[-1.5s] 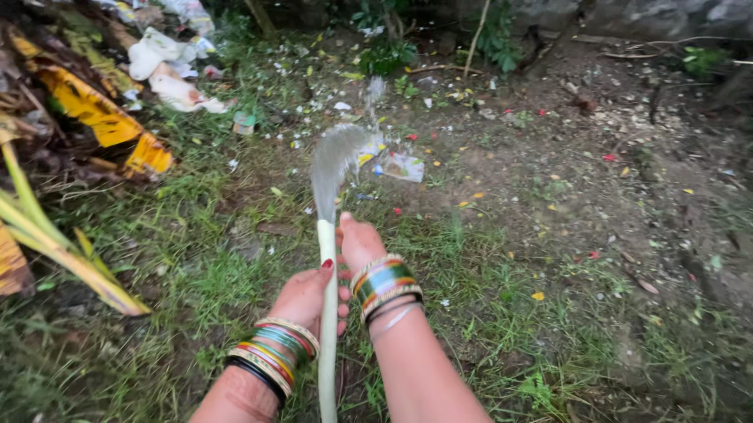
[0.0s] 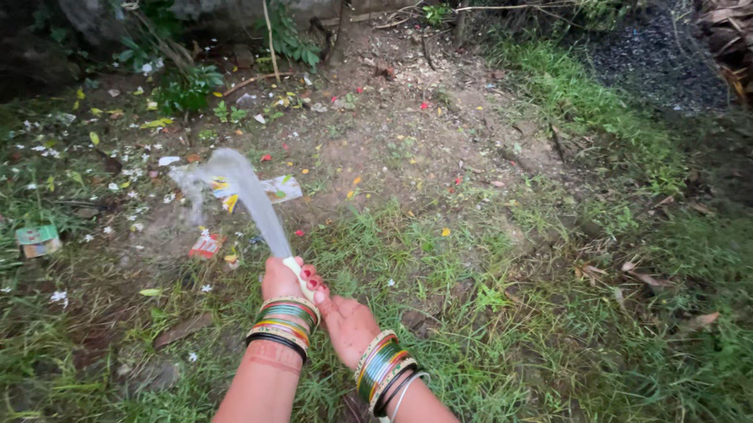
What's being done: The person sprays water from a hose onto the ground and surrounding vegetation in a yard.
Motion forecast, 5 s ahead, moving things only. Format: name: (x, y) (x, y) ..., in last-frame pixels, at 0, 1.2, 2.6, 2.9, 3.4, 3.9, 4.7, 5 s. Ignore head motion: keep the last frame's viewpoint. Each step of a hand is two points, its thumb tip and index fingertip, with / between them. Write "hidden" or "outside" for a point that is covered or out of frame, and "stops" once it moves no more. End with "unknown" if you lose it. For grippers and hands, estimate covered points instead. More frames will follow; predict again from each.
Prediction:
pale green garden hose: (301, 280) (463, 312) (454, 307) (452, 309) (452, 305) (465, 298) stops
left hand: (281, 258)/(297, 261) (356, 194)/(375, 204) (363, 207)/(388, 209) (369, 210)/(385, 210) (366, 207)/(389, 209) (381, 200)/(401, 199) stops
right hand: (321, 293)/(328, 313) (411, 220)/(417, 257) (414, 230)/(418, 264) (411, 234)/(415, 266) (413, 229)/(418, 265) (425, 220)/(430, 255) (426, 219)/(431, 254) (428, 215)/(432, 254)

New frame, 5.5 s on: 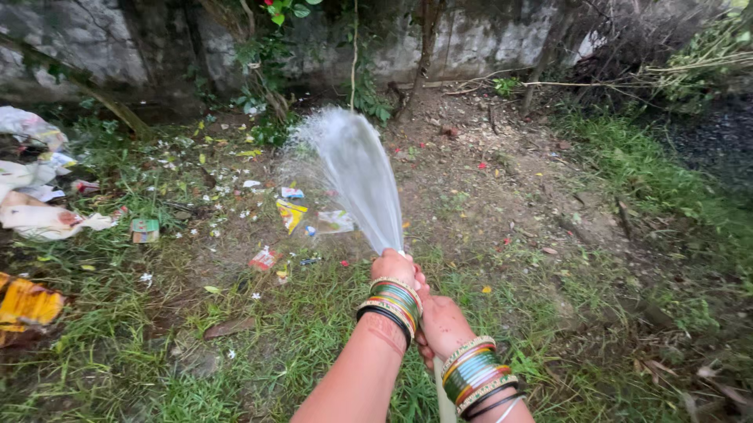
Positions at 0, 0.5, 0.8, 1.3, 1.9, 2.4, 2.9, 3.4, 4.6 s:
pale green garden hose: (444, 390) (418, 371) (406, 365) (413, 360) (434, 356) (458, 335) (490, 334) (481, 332) (487, 320)
left hand: (393, 254)/(411, 260) (384, 238)/(403, 246) (388, 233)/(405, 250) (410, 225)/(423, 238) (425, 222)/(440, 241) (439, 216)/(459, 231) (468, 223)/(484, 232) (459, 206)/(473, 217) (481, 207)/(494, 220)
right hand: (422, 282)/(414, 321) (407, 270)/(394, 307) (405, 272)/(392, 308) (419, 263)/(404, 297) (437, 258)/(422, 296) (453, 246)/(443, 284) (485, 248)/(474, 285) (477, 237)/(465, 270) (489, 242)/(474, 272)

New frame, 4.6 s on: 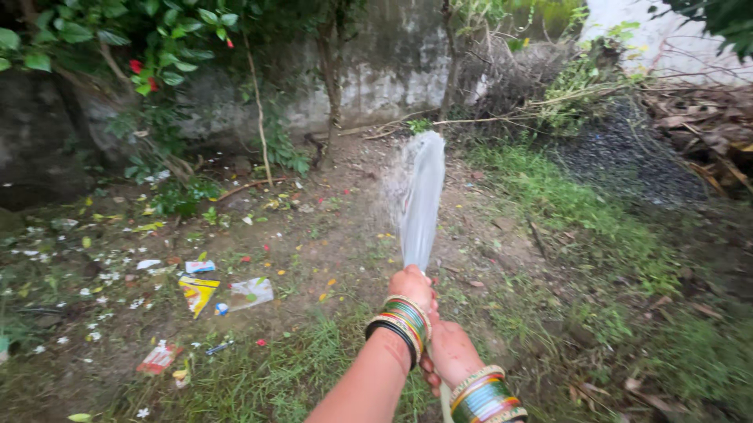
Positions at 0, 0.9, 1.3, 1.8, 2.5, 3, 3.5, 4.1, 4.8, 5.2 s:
pale green garden hose: (446, 402) (403, 279) (399, 271) (435, 373) (431, 409) (394, 357) (385, 400) (410, 413) (417, 389) (421, 394)
left hand: (416, 270)/(431, 283) (389, 271)/(406, 281) (382, 262)/(401, 274) (387, 254)/(403, 261) (378, 247)/(397, 260) (360, 177)/(375, 190) (341, 244)/(356, 255) (363, 248)/(378, 258) (369, 224)/(390, 239) (371, 226)/(392, 245)
right hand: (432, 310)/(423, 348) (417, 305)/(414, 349) (414, 302)/(408, 340) (418, 286)/(412, 330) (409, 284)/(403, 325) (389, 215)/(374, 249) (371, 277)/(365, 318) (390, 289)/(383, 322) (400, 269)/(390, 306) (398, 276)/(390, 305)

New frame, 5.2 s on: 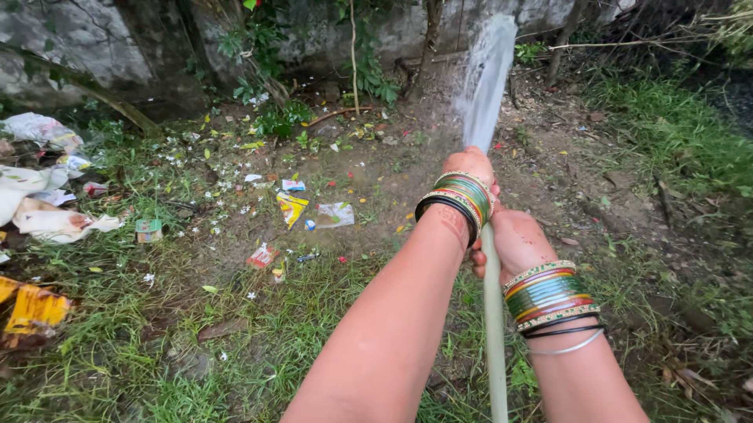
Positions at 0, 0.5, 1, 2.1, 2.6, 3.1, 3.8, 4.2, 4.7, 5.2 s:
pale green garden hose: (494, 320) (497, 324) (501, 325) (474, 325) (473, 325) (468, 323) (465, 328) (468, 325) (484, 320) (502, 322)
left hand: (469, 147)/(489, 171) (457, 155)/(477, 177) (463, 160)/(484, 182) (413, 174)/(440, 196) (399, 182)/(427, 199) (383, 196)/(413, 209) (372, 212)/(396, 217) (378, 212)/(403, 217) (403, 192)/(431, 203) (449, 187)/(473, 204)
right hand: (491, 198)/(476, 227) (488, 202)/(477, 242) (491, 208)/(480, 243) (452, 216)/(447, 251) (445, 219)/(445, 257) (434, 222)/(437, 262) (426, 228)/(432, 268) (432, 229)/(437, 266) (455, 219)/(453, 254) (492, 223)/(485, 259)

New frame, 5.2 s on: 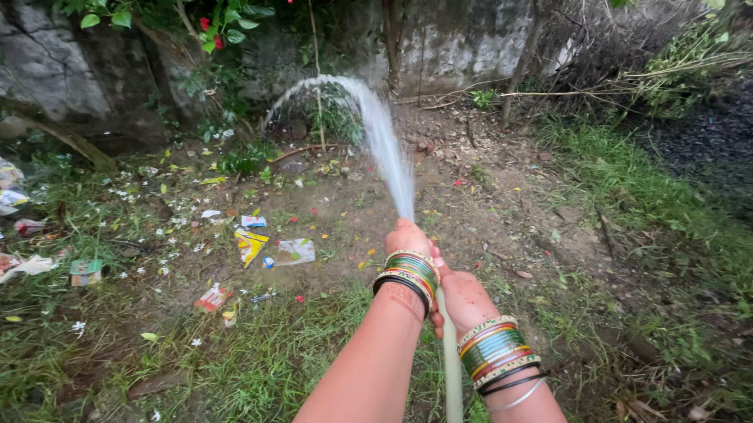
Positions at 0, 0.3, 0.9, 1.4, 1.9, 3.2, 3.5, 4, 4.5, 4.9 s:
pale green garden hose: (452, 356) (471, 358) (501, 350) (514, 350) (538, 363) (545, 357) (556, 358) (570, 361) (572, 366) (569, 368)
left hand: (399, 220)/(423, 236) (429, 222)/(451, 239) (468, 220)/(487, 239) (498, 227)/(515, 250) (551, 237)/(564, 261) (588, 245)/(595, 277) (574, 237)/(586, 265) (594, 244)/(607, 273) (605, 254)/(616, 283) (614, 261)/(623, 289)
right hand: (438, 256)/(432, 292) (465, 263)/(455, 295) (498, 267)/(486, 293) (519, 279)/(505, 299) (564, 290)/(541, 305) (571, 288)/(548, 304) (586, 280)/(559, 303) (602, 285)/(572, 309) (609, 294)/(577, 311) (608, 304)/(576, 316)

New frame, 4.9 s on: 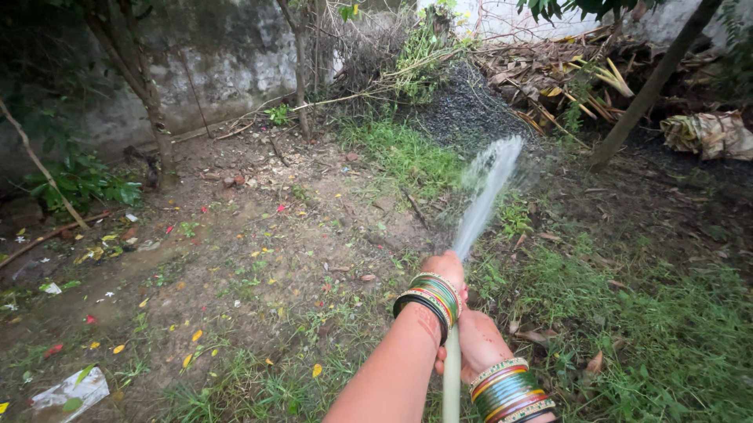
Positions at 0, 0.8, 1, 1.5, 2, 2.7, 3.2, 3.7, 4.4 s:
pale green garden hose: (452, 374) (450, 375) (450, 378) (451, 379) (447, 377) (444, 372) (446, 399) (445, 405) (434, 387)
left hand: (446, 253)/(460, 275) (429, 255)/(446, 276) (422, 252)/(441, 274) (417, 255)/(434, 270) (414, 257)/(432, 273) (415, 257)/(435, 275) (419, 250)/(434, 263) (423, 241)/(439, 262) (445, 297)/(461, 323)
right hand: (458, 299)/(439, 322) (451, 302)/(437, 323) (449, 301)/(436, 322) (445, 300)/(434, 325) (442, 300)/(429, 326) (445, 309)/(431, 322) (442, 286)/(427, 323) (442, 279)/(425, 302) (459, 278)/(444, 288)

